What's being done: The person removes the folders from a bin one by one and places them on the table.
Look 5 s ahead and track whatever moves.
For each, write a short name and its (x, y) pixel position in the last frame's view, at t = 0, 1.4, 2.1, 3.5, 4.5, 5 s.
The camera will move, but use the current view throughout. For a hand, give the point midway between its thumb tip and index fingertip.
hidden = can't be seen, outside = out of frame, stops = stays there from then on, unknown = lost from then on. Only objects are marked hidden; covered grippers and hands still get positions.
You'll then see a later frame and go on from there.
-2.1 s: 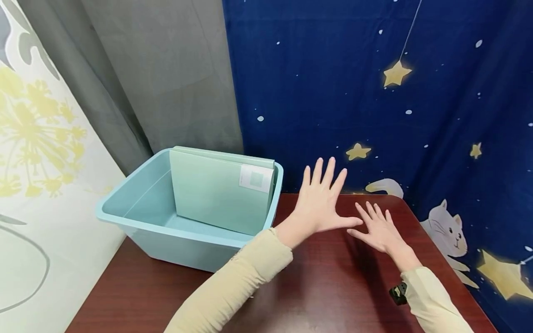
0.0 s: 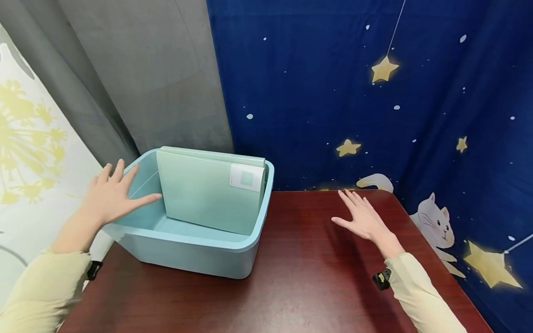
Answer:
left hand: (141, 180) (99, 202) stops
right hand: (332, 206) (304, 191) (279, 176) (251, 171) (244, 179) (243, 173)

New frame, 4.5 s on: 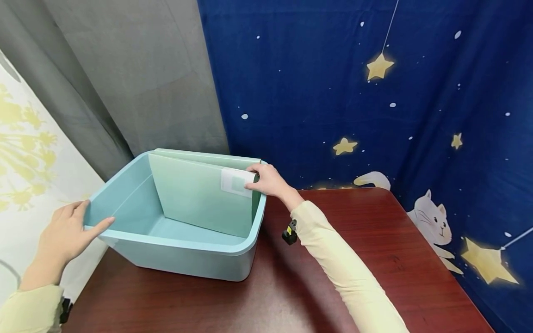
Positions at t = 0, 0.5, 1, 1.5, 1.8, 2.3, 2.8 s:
light green folder with white label: (203, 194) (201, 195) (199, 194) (204, 186) (207, 181) (208, 174) (212, 160)
right hand: (240, 180) (238, 174) (238, 169) (243, 160) (245, 156) (251, 147) (261, 137)

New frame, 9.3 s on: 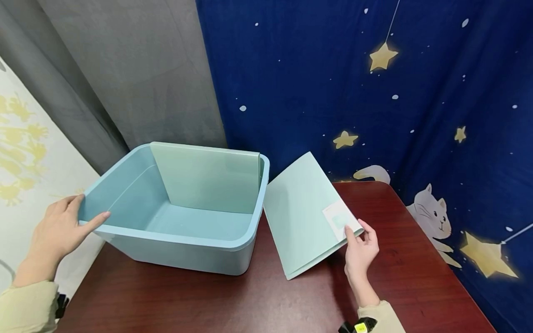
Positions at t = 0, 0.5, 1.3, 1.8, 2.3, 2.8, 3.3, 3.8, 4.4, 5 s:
light green folder with white label: (306, 216) (304, 223) (302, 228) (304, 229) (301, 233) stops
right hand: (348, 223) (347, 231) (345, 237) (347, 239) (352, 235) (346, 224) (335, 213) (322, 194) (296, 168) (283, 162)

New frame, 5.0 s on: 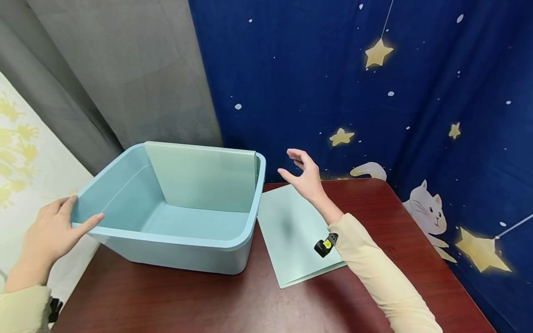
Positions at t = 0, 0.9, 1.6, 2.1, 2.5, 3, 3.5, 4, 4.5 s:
plain light green folder: (204, 177) (204, 177) (204, 177) (204, 177) (204, 177) (204, 177) (204, 177) (203, 173) (204, 163)
right hand: (279, 160) (266, 151) (255, 147) (247, 147) (244, 149) (239, 154) (236, 155) (237, 148) (241, 134)

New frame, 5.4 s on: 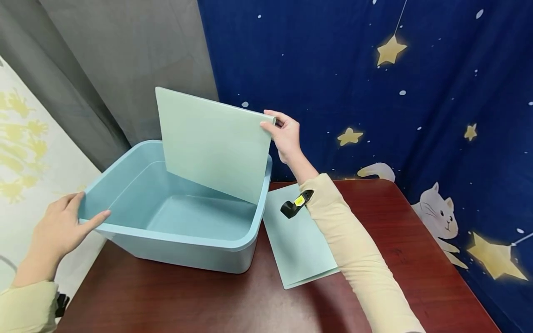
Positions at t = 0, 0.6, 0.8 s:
plain light green folder: (215, 145) (221, 124) (226, 112)
right hand: (258, 116) (275, 100) (286, 92)

